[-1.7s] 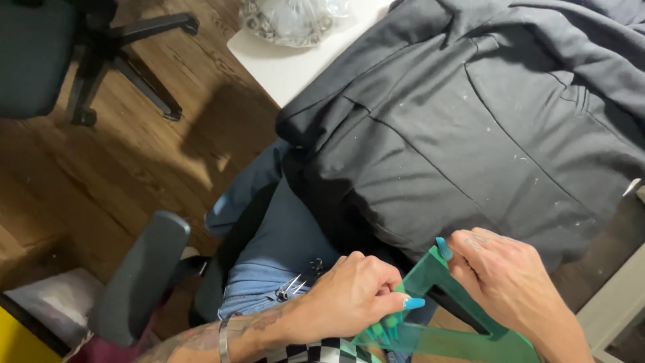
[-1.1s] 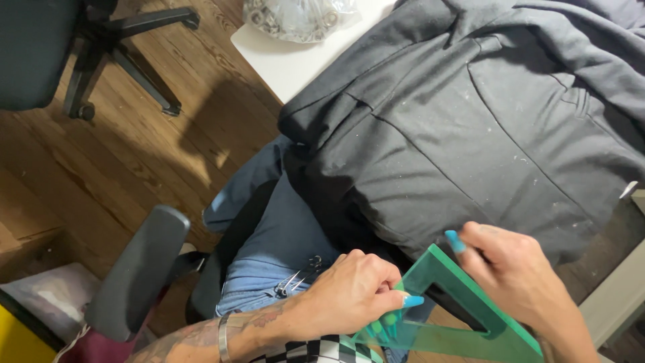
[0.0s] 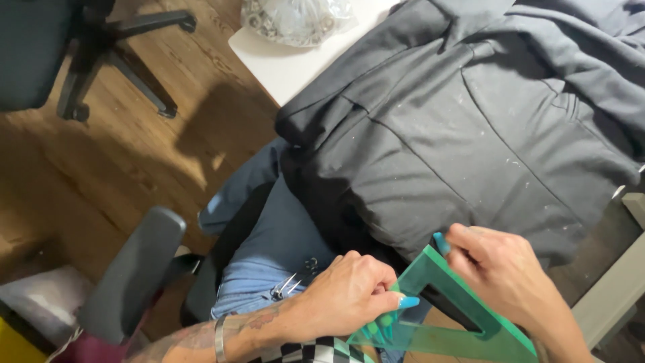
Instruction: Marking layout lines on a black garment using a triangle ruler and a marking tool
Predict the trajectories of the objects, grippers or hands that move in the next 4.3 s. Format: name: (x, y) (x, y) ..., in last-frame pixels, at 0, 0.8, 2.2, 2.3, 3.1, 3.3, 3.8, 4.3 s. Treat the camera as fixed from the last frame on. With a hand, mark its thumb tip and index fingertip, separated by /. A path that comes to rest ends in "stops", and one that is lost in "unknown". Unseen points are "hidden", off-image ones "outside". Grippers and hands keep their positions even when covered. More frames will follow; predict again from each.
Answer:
green triangle ruler: (439, 315) (438, 315) (637, 330) (636, 308) outside outside outside outside
black jacket: (464, 139) (464, 139) (494, 144) (493, 141) (468, 131) (471, 125) (453, 135) (470, 133)
left hand: (401, 296)/(368, 302) (396, 296)/(364, 301) (387, 171)/(404, 140) (393, 156)/(414, 130) (426, 91)/(462, 70) (430, 100)/(462, 77) (396, 148)/(385, 106) (373, 108)/(405, 81)
right hand: (457, 251)/(470, 259) (457, 249)/(472, 258) (617, 264)/(620, 300) (601, 233)/(606, 275) outside outside (635, 158)/outside outside

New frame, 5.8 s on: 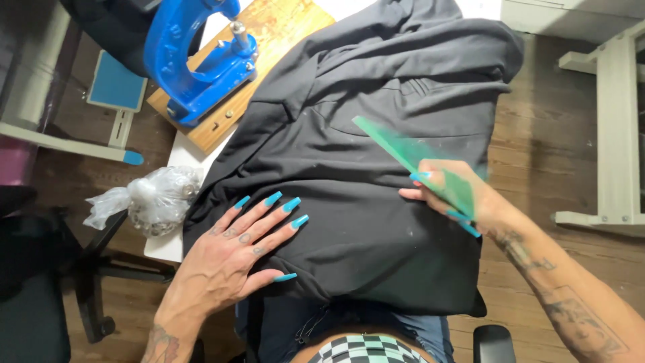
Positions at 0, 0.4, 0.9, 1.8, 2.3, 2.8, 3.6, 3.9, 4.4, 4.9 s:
green triangle ruler: (421, 166) (465, 139) (429, 275) (417, 297) (425, 294) (429, 290) stops
left hand: (283, 274)/(297, 222) (315, 286)/(337, 236) (311, 284)/(313, 234) (387, 332)/(399, 314) (393, 307)/(396, 299) (398, 305)/(402, 293) (398, 305)/(400, 295) (395, 305)/(399, 295) (396, 303)/(400, 293) (394, 299)/(400, 289)
right hand: (414, 170)/(441, 189) (420, 164)/(441, 171) (502, 229)/(518, 250) (491, 250)/(501, 268) (526, 244)/(527, 261) (522, 235)/(520, 257) (516, 228)/(515, 253) stops

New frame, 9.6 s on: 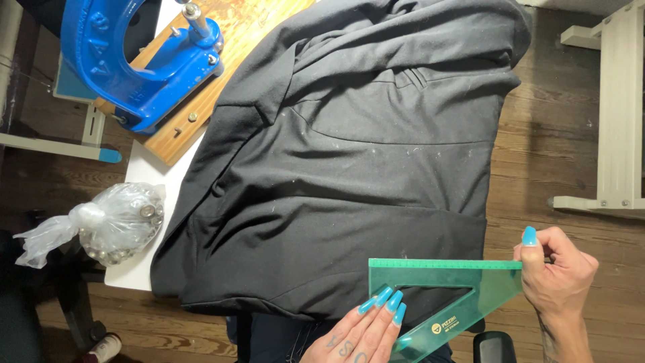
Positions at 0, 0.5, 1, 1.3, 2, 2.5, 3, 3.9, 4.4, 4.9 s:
green triangle ruler: (429, 302) (429, 304) (429, 302) (429, 303) (407, 312) (368, 337) (363, 342) stops
left hand: (397, 331)/(396, 324) (394, 333)/(396, 321) (397, 330)/(397, 323) (394, 332)/(395, 323) (377, 341)/(383, 330) outside/(353, 343) outside/(350, 346) stops
right hand: (530, 232)/(525, 258) (529, 231)/(525, 257) (527, 230)/(523, 257) (529, 227)/(521, 252) (421, 265)/(441, 271) (390, 253)/(400, 252) (385, 257)/(394, 259) (381, 258)/(391, 262) (381, 256)/(393, 257) (376, 252)/(391, 257)

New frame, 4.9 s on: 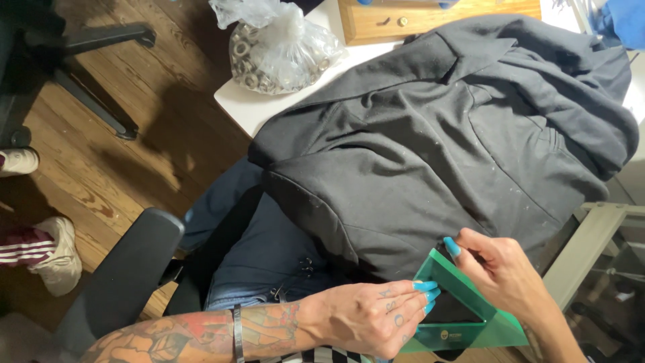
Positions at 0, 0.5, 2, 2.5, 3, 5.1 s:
green triangle ruler: (453, 313) (456, 316) (440, 304) (456, 298) (452, 301) (452, 303)
left hand: (416, 321)/(426, 308) (421, 323)/(430, 311) (380, 307)/(409, 297) (416, 312)/(439, 292) (405, 304)/(430, 292) (404, 317)/(429, 302)
right hand: (461, 252)/(478, 264) (463, 257)/(481, 268) (557, 321)/(538, 329) (567, 312)/(546, 323) (563, 313)/(544, 323) (565, 309)/(548, 316)

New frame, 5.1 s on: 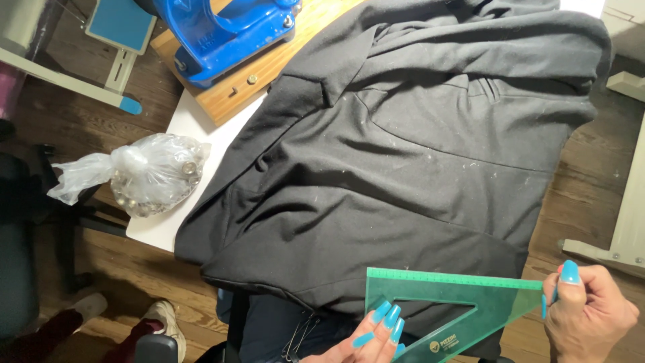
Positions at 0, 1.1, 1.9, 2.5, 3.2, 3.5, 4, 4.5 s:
green triangle ruler: (431, 313) (432, 315) (432, 317) (436, 319) (404, 337) (387, 349) (376, 354) (379, 350)
left hand: (381, 349)/(397, 327) (385, 355)/(394, 330) (379, 352)/(395, 329) (383, 353)/(397, 333) (365, 360)/(375, 349) outside stops
right hand: (569, 269)/(555, 283) (569, 273)/(553, 289) (567, 273)/(552, 288) (586, 263)/(572, 272) (398, 278)/(413, 278) (390, 269)/(406, 268) (384, 273)/(396, 275) (387, 268)/(399, 269)

